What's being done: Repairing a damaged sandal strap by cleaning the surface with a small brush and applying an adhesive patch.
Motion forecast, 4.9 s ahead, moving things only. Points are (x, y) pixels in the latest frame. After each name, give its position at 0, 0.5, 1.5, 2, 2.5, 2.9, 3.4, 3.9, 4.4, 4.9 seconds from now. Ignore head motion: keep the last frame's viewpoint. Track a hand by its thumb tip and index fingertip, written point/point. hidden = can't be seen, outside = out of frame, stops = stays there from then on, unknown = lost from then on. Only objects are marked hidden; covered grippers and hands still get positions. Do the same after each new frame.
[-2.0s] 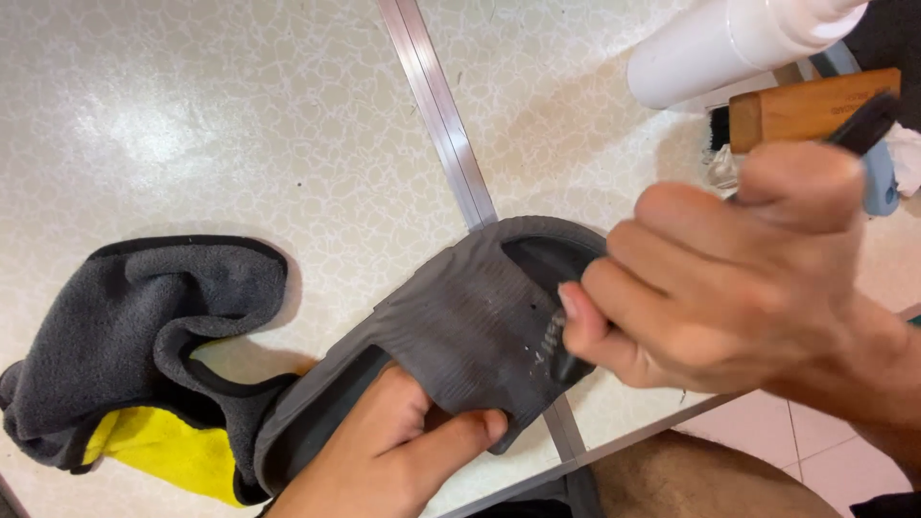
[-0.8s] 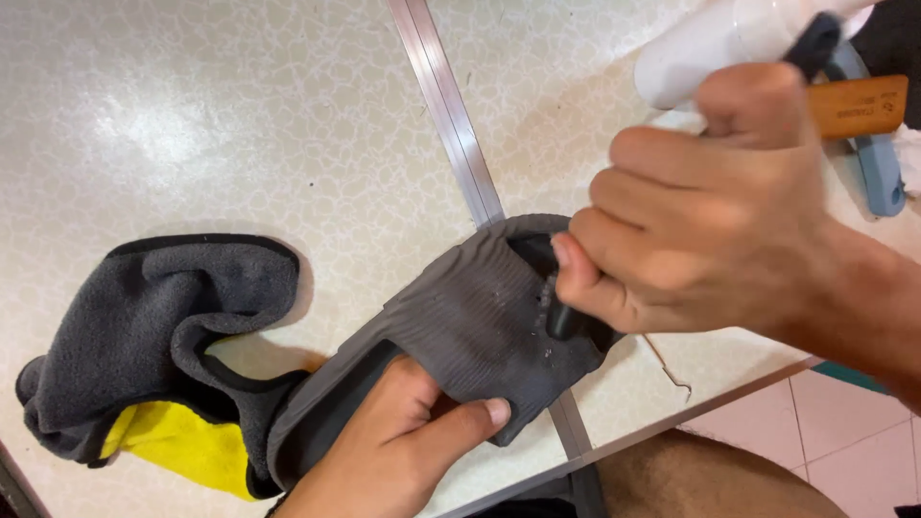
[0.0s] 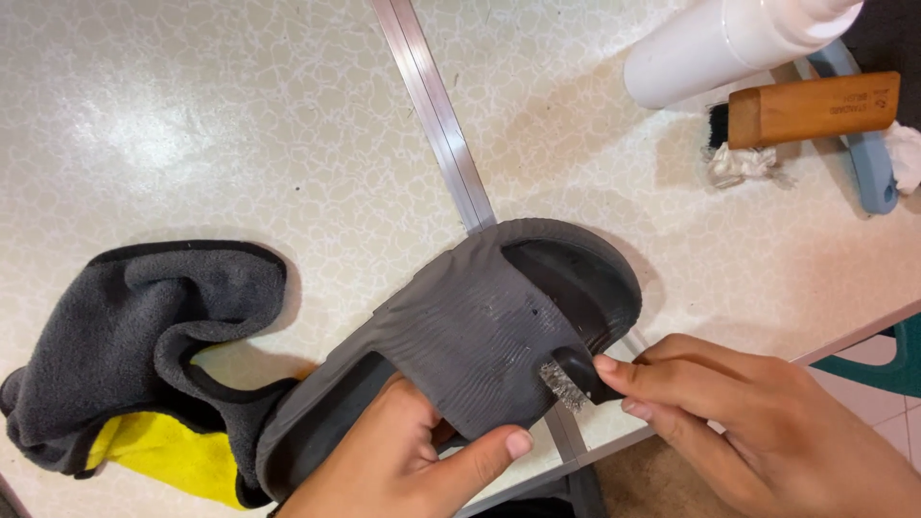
gray slide sandal: (449, 345) (453, 341) (456, 352) (457, 348) (451, 352) (450, 352) (454, 348) (460, 348) (457, 348) (389, 324)
small black wire brush: (626, 388) (625, 373) (629, 352) (630, 357) (640, 375) (626, 354) (633, 367) (632, 380) (635, 400) (742, 278)
left hand: (534, 429)/(538, 323) (527, 411)/(543, 356) (537, 428)/(559, 376) (534, 415)/(534, 418) (531, 413)/(559, 370) (528, 417)/(538, 407) (526, 405)/(544, 397) (530, 408)/(558, 356) (521, 404)/(551, 383) (340, 468)/(314, 355)
right hand: (643, 416)/(599, 371) (641, 403)/(599, 350) (594, 372)/(572, 289) (601, 379)/(566, 305) (612, 398)/(567, 328) (593, 381)/(561, 307) (598, 394)/(557, 318) (600, 400)/(553, 328) (609, 420)/(551, 350) (745, 291)/(770, 198)

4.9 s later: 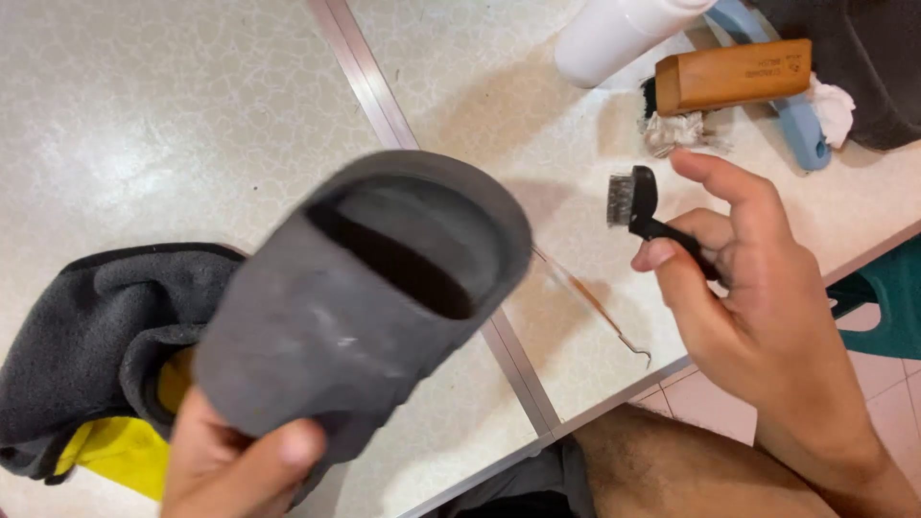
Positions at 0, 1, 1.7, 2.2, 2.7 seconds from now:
gray slide sandal: (345, 309) (43, 302) (81, 300) (335, 332) (387, 345)
left hand: (301, 445)/(276, 344) outside outside (274, 450)/(306, 342) (445, 410)/(464, 339)
right hand: (670, 247)/(683, 159) (305, 204)/(245, 50) (321, 329)/(316, 249) (548, 227)/(519, 224) (522, 412)/(505, 401)

